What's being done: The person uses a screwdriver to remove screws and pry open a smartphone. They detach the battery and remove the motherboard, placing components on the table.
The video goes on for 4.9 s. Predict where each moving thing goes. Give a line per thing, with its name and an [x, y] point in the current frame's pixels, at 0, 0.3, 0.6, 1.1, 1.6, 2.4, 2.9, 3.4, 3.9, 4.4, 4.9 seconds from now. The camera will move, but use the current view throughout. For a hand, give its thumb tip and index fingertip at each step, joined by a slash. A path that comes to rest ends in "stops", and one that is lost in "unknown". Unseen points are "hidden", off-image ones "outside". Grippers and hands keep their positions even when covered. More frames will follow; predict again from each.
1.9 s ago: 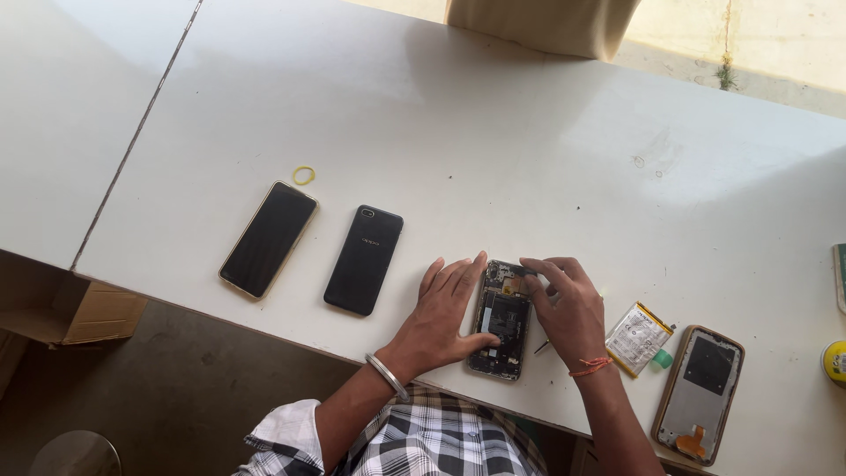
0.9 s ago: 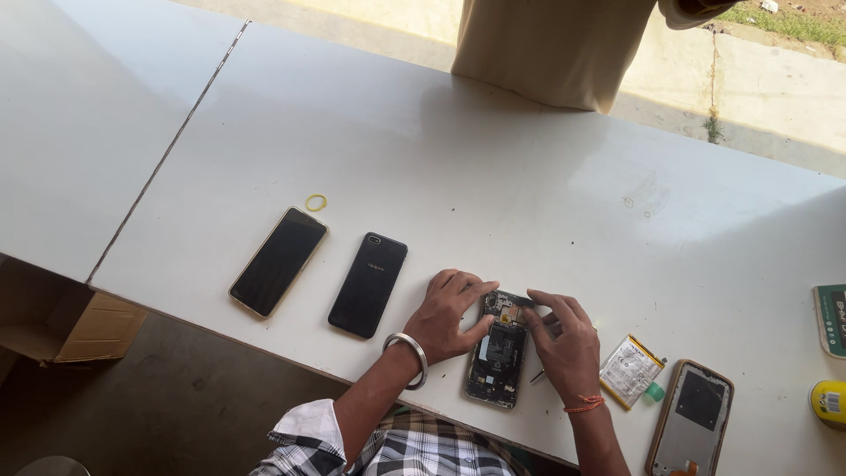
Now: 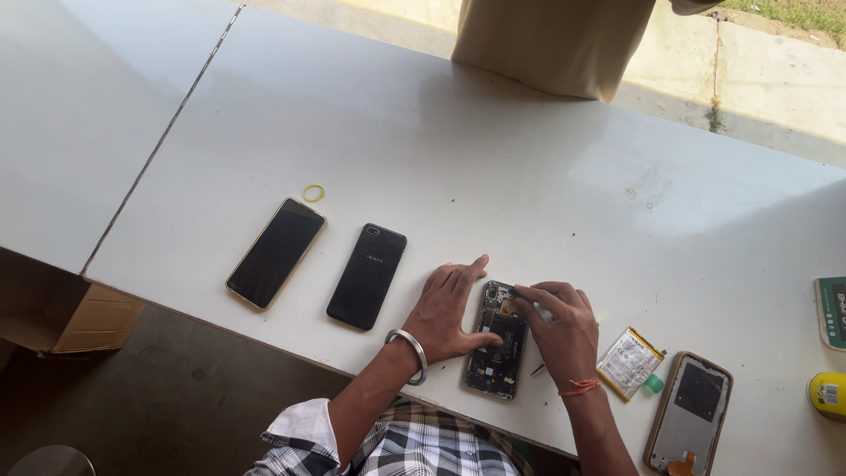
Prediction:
small black circuit board: [508, 294] [507, 294] [512, 295] [540, 279] [548, 285] stops
left hand: [501, 349]/[482, 257] [500, 349]/[486, 264] [501, 347]/[488, 263] [503, 350]/[487, 264] [505, 350]/[487, 262] [496, 305]/[497, 288] [492, 303]/[491, 285] [492, 303]/[487, 285] [487, 304]/[488, 286] [494, 303]/[499, 284] [493, 302]/[497, 267]
right hand: [517, 302]/[520, 288] [519, 300]/[520, 291] [523, 295]/[526, 287] [545, 289]/[548, 276] [537, 325]/[560, 305] [554, 355]/[562, 341] [462, 382]/[513, 320] stops

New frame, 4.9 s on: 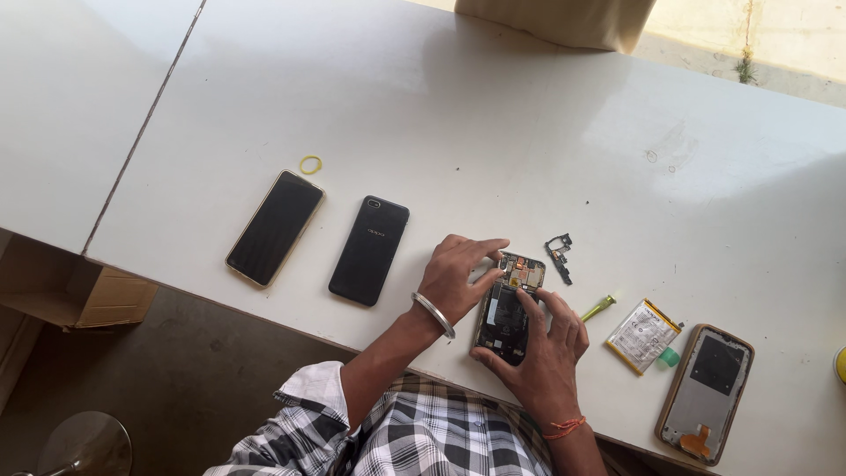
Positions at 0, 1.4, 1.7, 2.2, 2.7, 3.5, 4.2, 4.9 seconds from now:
opened smartphone chassis: [509, 312] [508, 312] [508, 312] [510, 311] [510, 312] [510, 306] [518, 293] [520, 293]
green screwdriver: [591, 312] [586, 328] [611, 309] [604, 302] [582, 326] [566, 328] [567, 303] [547, 266]
left hand: [501, 274]/[505, 238] [510, 282]/[505, 275] [511, 283]/[504, 276] [478, 273]/[476, 266] [507, 318]/[494, 297] [498, 373]/[500, 344] [501, 358]/[517, 347] [504, 358]/[515, 347]
right hand: [470, 358]/[523, 293] [597, 337]/[598, 324] [610, 314]/[617, 304] [603, 300]/[628, 288] [589, 318]/[602, 282] [541, 333]/[550, 337] [541, 296]/[550, 282] [532, 272]/[539, 265]

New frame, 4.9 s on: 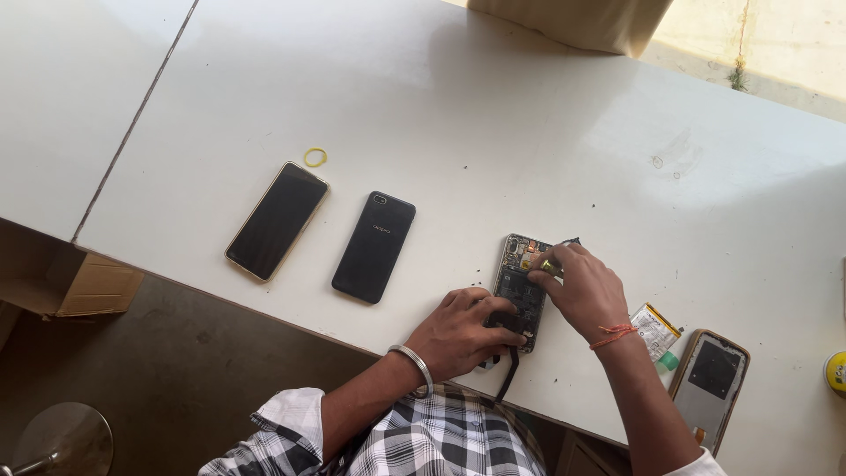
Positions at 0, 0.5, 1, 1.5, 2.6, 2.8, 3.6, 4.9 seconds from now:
green screwdriver: [549, 267] [552, 280] [547, 268] [549, 265] [584, 312] [555, 308] [564, 287] hidden
left hand: [503, 358]/[515, 347] [506, 359]/[517, 348] [506, 359]/[516, 347] [504, 355]/[509, 324] [503, 332]/[512, 308] [488, 337]/[496, 296] [489, 348]/[502, 295] [485, 338]/[508, 289]
right hand: [533, 273]/[539, 266] [535, 283]/[537, 273] [532, 284]/[547, 270] [528, 279]/[547, 258] [541, 305]/[564, 279] [517, 305]/[556, 285] [520, 290]/[566, 252] [504, 383]/[507, 367]

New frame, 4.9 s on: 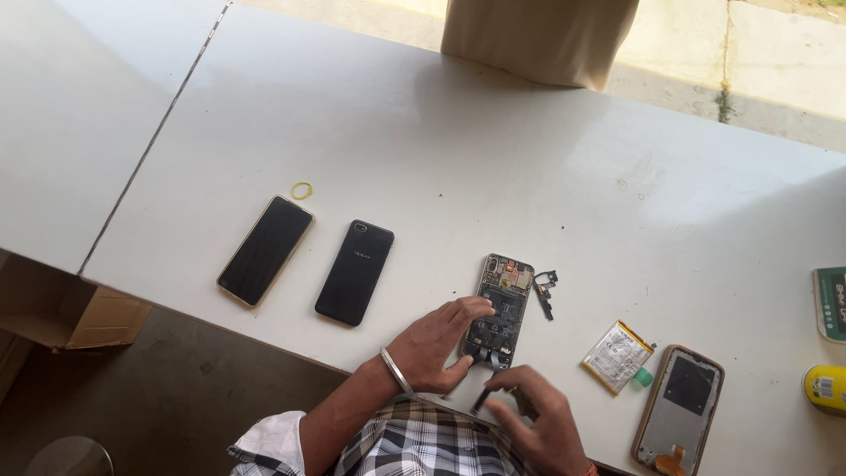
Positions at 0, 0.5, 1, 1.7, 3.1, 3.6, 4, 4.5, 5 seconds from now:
green screwdriver: hidden hidden [566, 352] hidden hidden hidden hidden [515, 353] [515, 353]
left hand: [469, 359]/[489, 309] [516, 330]/[511, 282] [498, 343]/[490, 305] [496, 367]/[486, 339] [498, 369]/[484, 343] [499, 368]/[483, 342] [499, 366]/[484, 342] [501, 369]/[473, 273] [501, 367]/[469, 270]
right hand: [490, 405]/[494, 388] [477, 366]/[525, 310] [517, 340]/[532, 311] [514, 303]/[525, 287] [491, 289]/[530, 293] [496, 297]/[523, 280] [517, 289]/[528, 290] [521, 287]/[525, 285] [519, 313]/[522, 295]

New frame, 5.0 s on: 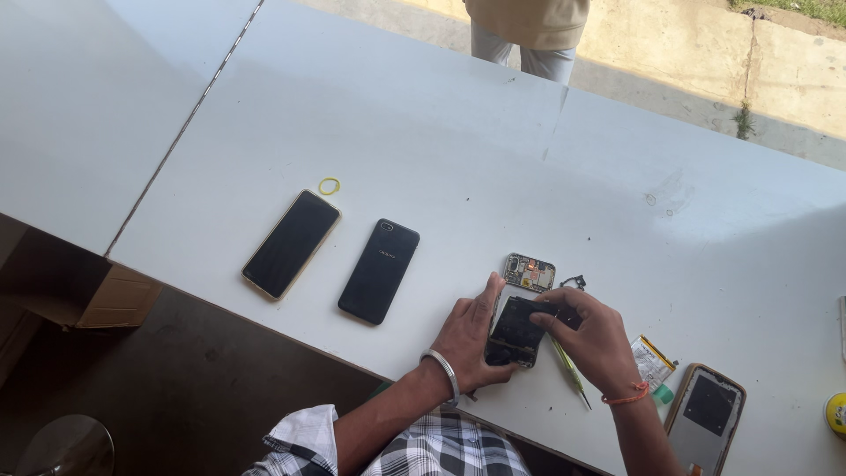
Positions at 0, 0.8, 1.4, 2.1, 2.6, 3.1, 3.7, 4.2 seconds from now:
black phone battery: [522, 327] [610, 395] [539, 352] [511, 322] [520, 343] [533, 348] [507, 346] [511, 334]
left hand: [514, 374]/[488, 274] [513, 373]/[491, 276] [524, 350]/[528, 337] [497, 318]/[504, 318] [510, 352]/[517, 329] [521, 352]/[522, 326] [497, 322]/[505, 334] [505, 340]/[509, 325]
right hand: [536, 321]/[540, 304] [620, 435]/[629, 430] [566, 358]/[563, 342] [552, 377]/[565, 371] [532, 353]/[545, 337] [549, 352]/[575, 349] [539, 343]/[515, 331] [522, 351]/[529, 339]

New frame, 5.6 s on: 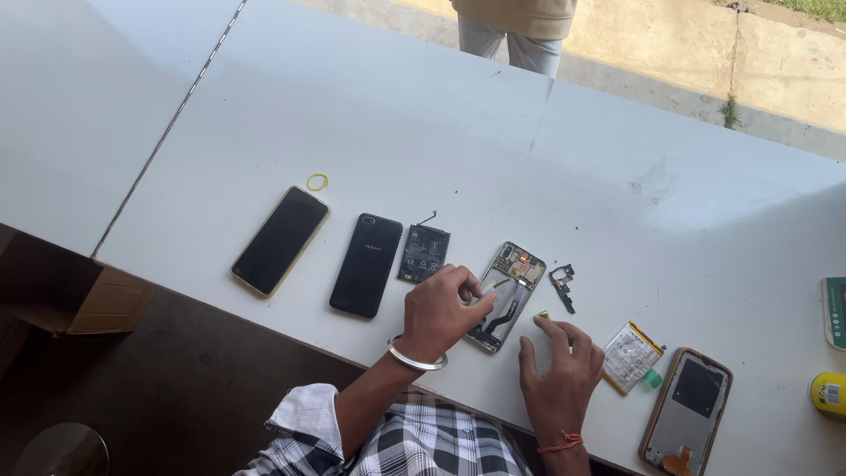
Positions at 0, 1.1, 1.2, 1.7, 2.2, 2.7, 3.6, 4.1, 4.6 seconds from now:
opened smartphone chassis: [505, 297] [498, 292] [496, 292] [496, 298] [493, 301] [485, 303] [484, 291] stops
green screwdriver: [545, 316] [545, 316] [553, 320] [595, 343] [566, 328] [588, 328] [551, 331] [539, 329] [535, 326]
left hand: [493, 295]/[474, 293] [466, 338]/[472, 329] [472, 344]/[489, 323] [482, 357]/[492, 345] [471, 308]/[488, 290] [504, 338]/[509, 272] [503, 354]/[504, 315] stops
right hand: [523, 341]/[538, 320] [495, 361]/[491, 349] [488, 379]/[482, 344] [618, 324]/[633, 307] [572, 345]/[580, 330] [591, 341]/[594, 333] [555, 342]/[550, 322] [551, 346]/[541, 325] [546, 343]/[539, 330]

